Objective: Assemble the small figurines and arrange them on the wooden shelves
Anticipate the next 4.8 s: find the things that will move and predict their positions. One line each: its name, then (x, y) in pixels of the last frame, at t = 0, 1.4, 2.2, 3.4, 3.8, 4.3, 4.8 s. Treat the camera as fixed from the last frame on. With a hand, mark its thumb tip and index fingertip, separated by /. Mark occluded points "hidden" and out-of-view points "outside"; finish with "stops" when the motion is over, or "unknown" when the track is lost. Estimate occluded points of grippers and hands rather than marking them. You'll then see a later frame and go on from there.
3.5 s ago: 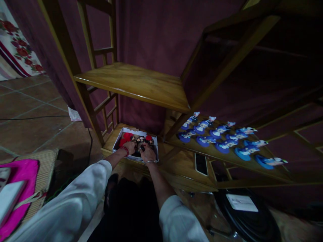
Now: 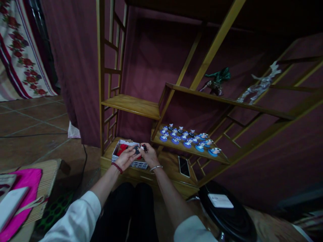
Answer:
right hand: (141, 150)/(141, 145) (143, 150)/(139, 145) (143, 150)/(139, 146) (141, 150)/(137, 148) (142, 151)/(137, 149) (141, 151)/(137, 149) (138, 150)/(134, 141)

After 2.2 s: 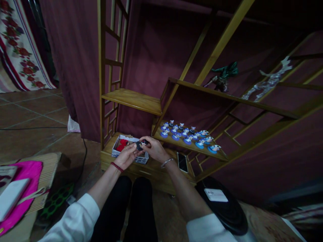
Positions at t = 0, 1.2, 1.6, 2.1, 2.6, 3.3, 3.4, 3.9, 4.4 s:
black-haired doll figurine: (144, 143) (143, 143) (143, 143) (142, 144) (139, 141) (137, 139) (137, 138) (138, 140) (138, 135)
left hand: (138, 146)/(141, 144) (136, 146)/(139, 145) (137, 146)/(140, 147) (137, 147)/(139, 147) (133, 145)/(137, 144) (132, 142)/(136, 142) (132, 143)/(136, 142) (132, 144)/(136, 143) (133, 139)/(136, 139)
right hand: (144, 146)/(140, 142) (141, 146)/(138, 143) (143, 147)/(138, 144) (142, 147)/(138, 144) (139, 145)/(135, 137) (136, 143)/(135, 135) (136, 143)/(135, 135) (137, 145)/(135, 137) (136, 141)/(135, 132)

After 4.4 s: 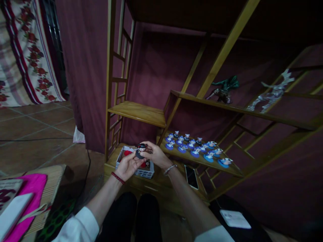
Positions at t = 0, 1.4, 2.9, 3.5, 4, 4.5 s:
black-haired doll figurine: (142, 148) (139, 134) (135, 105) (136, 100) hidden hidden
round dark figurine base: (140, 155) (137, 141) (134, 113) (135, 106) hidden hidden
left hand: (137, 152)/(140, 152) (133, 137)/(138, 138) (130, 112)/(133, 109) (128, 107)/(132, 104) (127, 106)/(131, 106) (128, 105)/(131, 102)
right hand: (141, 154)/(140, 145) (136, 143)/(136, 135) (132, 114)/(134, 107) (132, 107)/(134, 101) unknown

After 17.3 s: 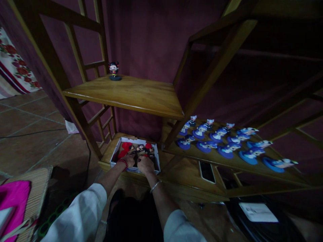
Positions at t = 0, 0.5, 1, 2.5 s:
left hand: (136, 162)/(138, 158) (133, 159)/(138, 158) (129, 153)/(132, 152) (132, 152)/(135, 147)
right hand: (139, 160)/(138, 162) (139, 162)/(137, 162) (140, 159)/(138, 159) (141, 147)/(141, 145)

